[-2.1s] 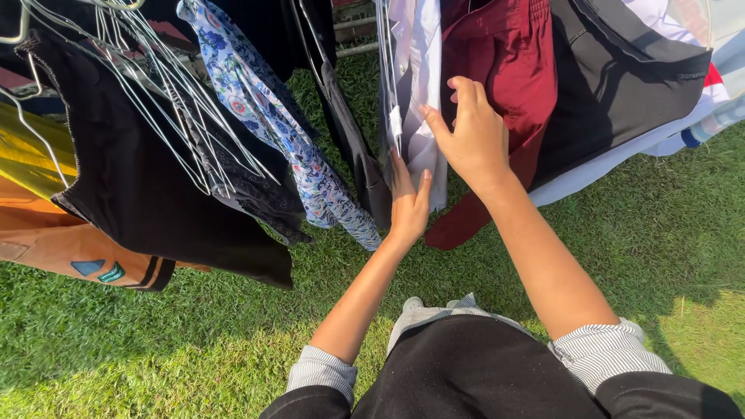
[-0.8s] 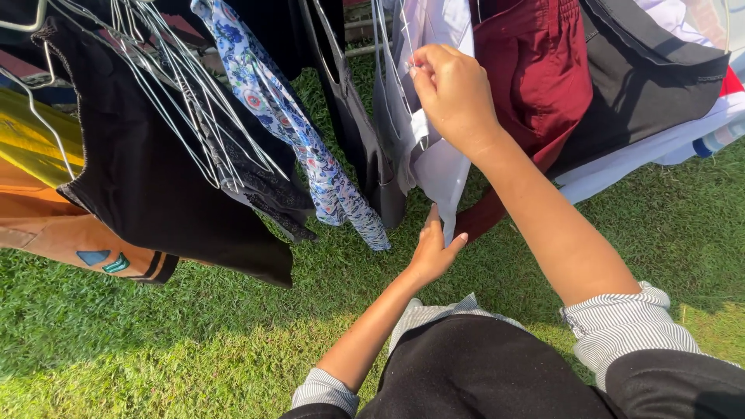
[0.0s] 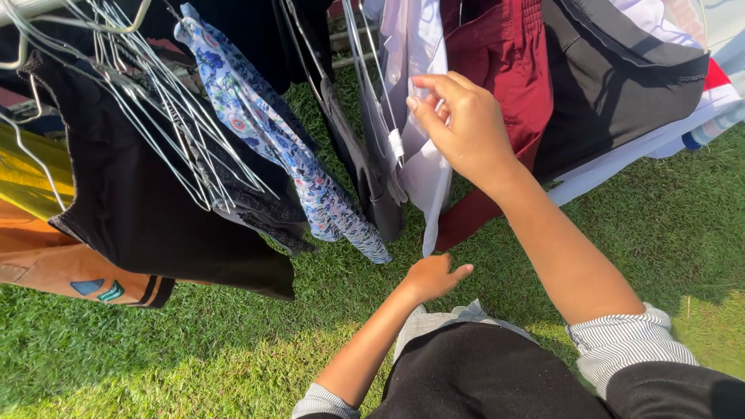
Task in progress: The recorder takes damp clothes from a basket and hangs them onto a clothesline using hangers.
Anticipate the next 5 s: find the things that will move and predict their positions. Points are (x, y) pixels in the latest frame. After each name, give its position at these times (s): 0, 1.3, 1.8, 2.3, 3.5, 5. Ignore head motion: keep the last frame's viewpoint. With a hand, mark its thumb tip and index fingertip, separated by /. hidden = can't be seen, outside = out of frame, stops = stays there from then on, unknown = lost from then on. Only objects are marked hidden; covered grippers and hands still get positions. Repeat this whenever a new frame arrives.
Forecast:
left hand: (470, 267)/(449, 270) outside outside outside outside outside
right hand: (417, 106)/(414, 86) outside outside outside outside outside

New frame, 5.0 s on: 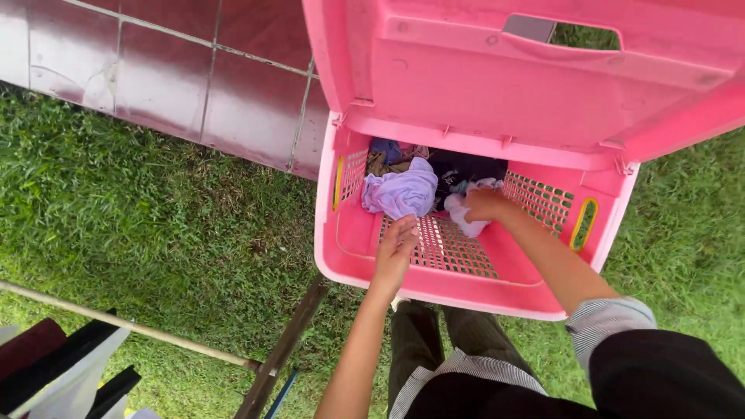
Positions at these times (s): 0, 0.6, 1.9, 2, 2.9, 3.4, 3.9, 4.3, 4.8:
white tank top: (468, 209) (308, 394) outside outside outside outside outside outside outside
left hand: (415, 233)/(412, 216) (259, 358)/(277, 316) outside outside outside outside outside outside outside
right hand: (469, 225)/(470, 208) outside outside outside outside outside outside outside outside

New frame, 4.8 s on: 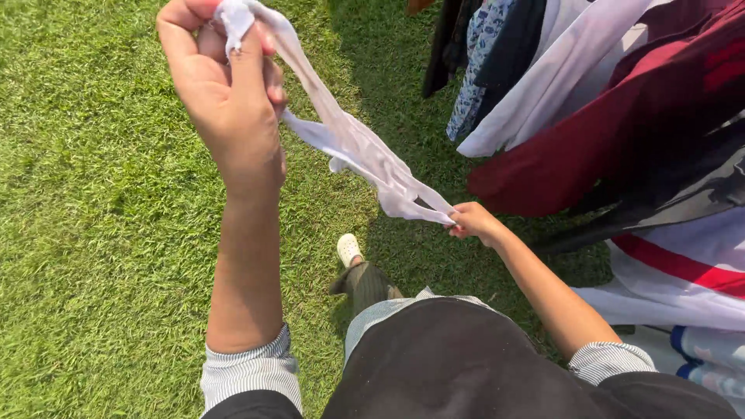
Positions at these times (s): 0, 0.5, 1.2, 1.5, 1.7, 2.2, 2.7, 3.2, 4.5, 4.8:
white tank top: (363, 154) (335, 63) outside outside outside outside outside outside outside outside
left hand: (259, 27)/(223, 6) outside outside outside outside outside outside outside outside outside
right hand: (451, 217)/(443, 216) (428, 35)/(438, 29) outside outside outside outside outside outside outside outside

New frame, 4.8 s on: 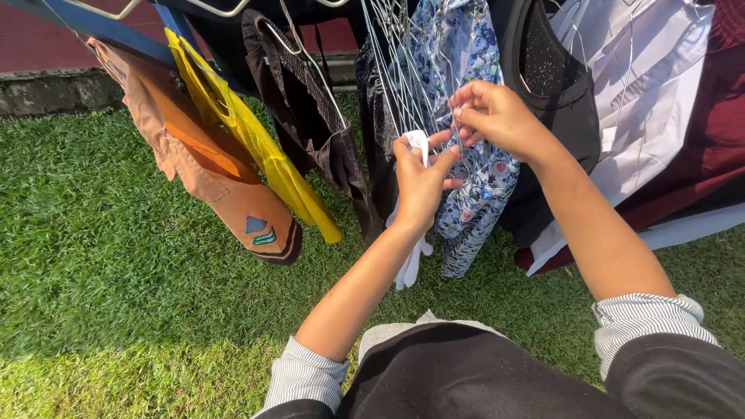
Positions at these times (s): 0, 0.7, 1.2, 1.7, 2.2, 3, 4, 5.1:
white tank top: (413, 227) (417, 213) (418, 189) (412, 223) (412, 221) (454, 257) (448, 267) (616, 328)
wire hanger: (448, 105) (489, 74) (444, 67) (506, 143) (593, 256) (610, 225) (466, 220) outside
left hand: (454, 151)/(423, 138) (448, 146)/(416, 133) (477, 148)/(440, 131) (415, 157)/(405, 145) (425, 168)/(434, 158) (490, 194)/(485, 189) (349, 205)/(365, 194) (608, 197)/(617, 195)
right hand: (460, 116)/(453, 108) (526, 67)/(513, 55) (442, 44)/(453, 12) (511, 26)/(505, 27) (663, 237)/(661, 226) (698, 217)/(700, 208) (615, 250)/(605, 251) outside

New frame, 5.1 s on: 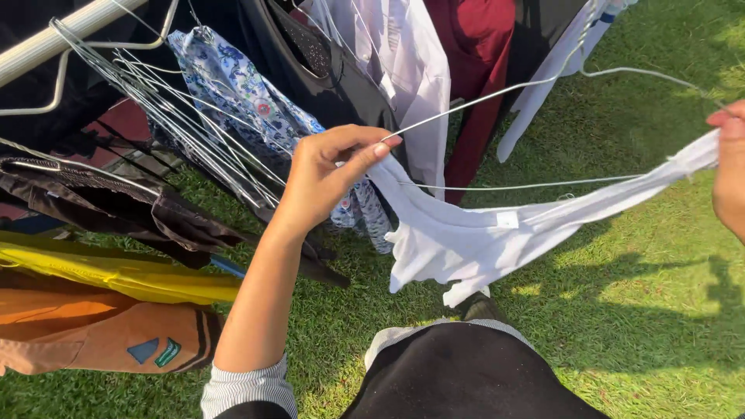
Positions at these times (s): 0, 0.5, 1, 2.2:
white tank top: (477, 242) (662, 111) (628, 34) (555, 32)
wire hanger: (559, 122) outside outside outside
maroon trousers: (477, 58) (477, 58) outside (480, 20)
left hand: (384, 149)/(394, 142) (553, 27)/(550, 10) outside outside

